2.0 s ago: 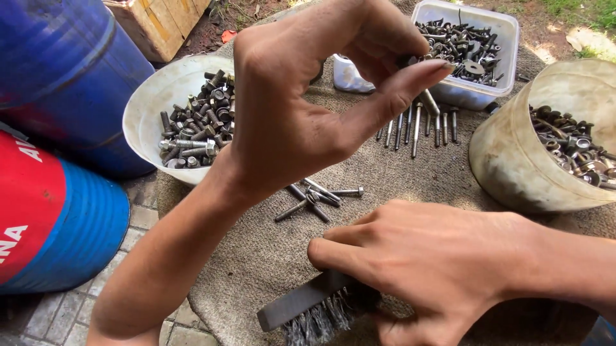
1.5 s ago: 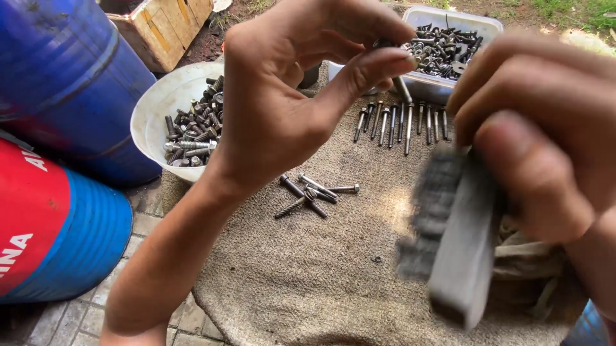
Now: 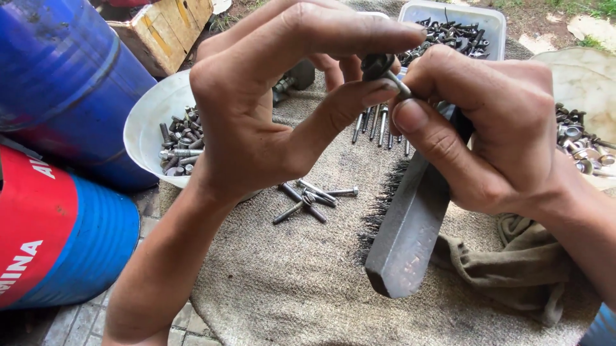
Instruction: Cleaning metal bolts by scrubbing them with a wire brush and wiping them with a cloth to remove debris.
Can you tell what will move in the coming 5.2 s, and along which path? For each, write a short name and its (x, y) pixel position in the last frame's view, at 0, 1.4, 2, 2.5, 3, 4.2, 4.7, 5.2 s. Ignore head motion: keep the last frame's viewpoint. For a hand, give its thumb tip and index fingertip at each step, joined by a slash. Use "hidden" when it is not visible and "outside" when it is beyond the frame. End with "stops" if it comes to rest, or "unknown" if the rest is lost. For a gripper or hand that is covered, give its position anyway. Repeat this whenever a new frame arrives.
metal flange bolt: (390, 77) (442, 156) (449, 150) (420, 114) (412, 91) (321, 253) (328, 265) (317, 259)
dark-handled wire brush: (425, 187) hidden hidden (543, 118) (460, 184) (356, 254) (361, 231) (380, 272)
left hand: (403, 86)/(405, 45) (454, 144)/(468, 131) (457, 138)/(473, 131) (422, 88)/(434, 73) (409, 75)/(428, 51) (313, 258)/(317, 254) (318, 266)/(317, 267) (307, 268)/(323, 258)

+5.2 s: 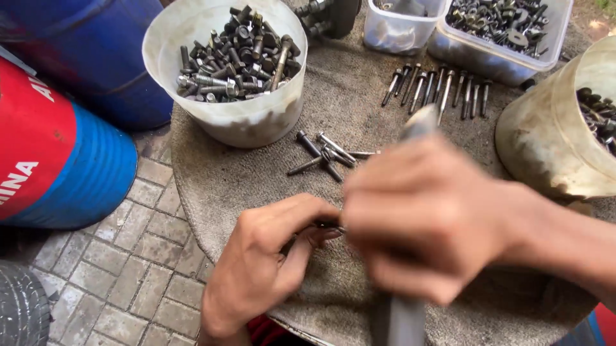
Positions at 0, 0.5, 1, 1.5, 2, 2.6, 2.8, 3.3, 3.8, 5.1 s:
metal flange bolt: (330, 226) (337, 220) (328, 230) (346, 237) (333, 218) (317, 196) (310, 191) (322, 205) (332, 235) (339, 234)
dark-handled wire brush: (409, 250) (411, 167) (404, 248) (422, 161) (407, 236) (393, 151) (395, 141) (399, 173) (401, 243) (398, 179)
left hand: (317, 233)/(337, 226) (326, 233)/(336, 229) (327, 234)/(331, 240) (337, 239)/(345, 231) (329, 242)/(348, 240) (321, 203)/(320, 199) (310, 198)/(306, 196) (321, 209)/(320, 204) (331, 243)/(338, 233) (338, 234)/(338, 230)
right hand: (367, 224)/(395, 231) (369, 150)/(416, 167) (361, 231)/(387, 234) (388, 141)/(432, 162) (365, 220)/(402, 223) (372, 83)/(420, 117) (376, 81)/(395, 130) (361, 138)/(404, 153) (347, 220)/(385, 221) (351, 155)/(377, 154)

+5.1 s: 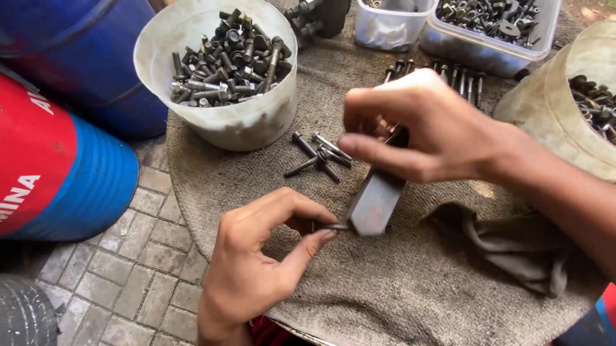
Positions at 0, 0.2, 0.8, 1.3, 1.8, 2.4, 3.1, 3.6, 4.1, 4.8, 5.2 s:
metal flange bolt: (330, 227) (318, 215) (273, 201) (337, 220) (358, 201) (355, 198) (352, 194) (341, 178) (346, 189) (354, 204) (328, 164)
dark-handled wire brush: (387, 171) (400, 189) (376, 222) (395, 228) (410, 175) (399, 204) (416, 137) (433, 125) (416, 214) (413, 166) (395, 95)
left hand: (330, 227)/(329, 223) (318, 217)/(317, 211) (299, 202)/(292, 196) (331, 220)/(340, 213) (339, 191)/(348, 198) (345, 188)/(353, 188) (348, 188)/(354, 188) (336, 184)/(340, 177) (330, 199)/(355, 194) (332, 191)/(343, 199) (306, 162)/(325, 159)
right hand: (339, 149)/(366, 148) (343, 169)/(377, 170) (334, 203)/(349, 205) (346, 204)/(386, 211) (377, 144)/(402, 156) (375, 148)/(408, 170) (392, 82)/(436, 111) (420, 43)/(457, 88) (382, 148)/(408, 176) (384, 119)/(403, 143) (440, 3)/(310, 102)

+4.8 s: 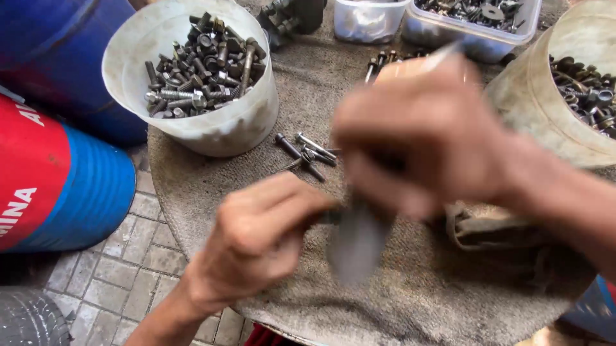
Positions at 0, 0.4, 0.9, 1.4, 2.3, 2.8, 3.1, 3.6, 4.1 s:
metal flange bolt: (332, 215) (302, 176) (322, 193) (338, 224) (332, 220) (333, 216) (333, 214) (333, 210) (329, 219)
dark-handled wire brush: (385, 178) (362, 105) (384, 165) (394, 199) (409, 143) (381, 204) (390, 202) (410, 175) (410, 138)
left hand: (309, 204)/(321, 211) (281, 176)/(300, 171) (311, 198)/(323, 188) (314, 214)/(337, 216) (311, 211)/(333, 211) (307, 214)/(320, 222) (312, 218)/(327, 229) (316, 215)/(325, 218) (307, 228)/(321, 231)
right hand: (352, 131)/(374, 154) (389, 14)/(281, 112) (370, 86)/(372, 147) (351, 209)/(389, 214) (365, 163)/(404, 150) (353, 246)/(376, 240) (359, 243)/(399, 242) (375, 201)/(419, 205) (389, 204)/(396, 181)

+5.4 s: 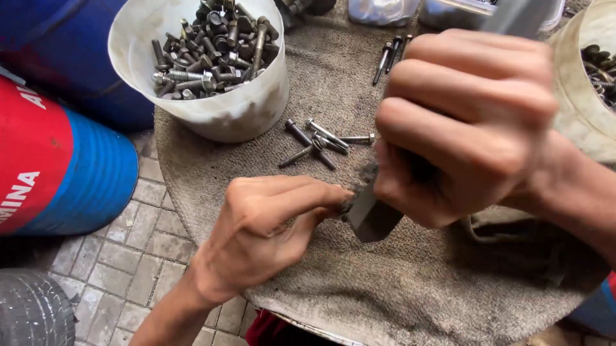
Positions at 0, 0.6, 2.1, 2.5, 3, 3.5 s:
metal flange bolt: (345, 206) (343, 218) (344, 211) (341, 215) (343, 220) hidden
dark-handled wire brush: (424, 144) (436, 136) (423, 152) (419, 193) (421, 153) (396, 204)
right hand: (392, 166)/(417, 174) (409, 168)/(432, 174) (382, 155)/(413, 166) (384, 228)/(418, 221) (382, 240)/(390, 206) (370, 297)/(403, 262)

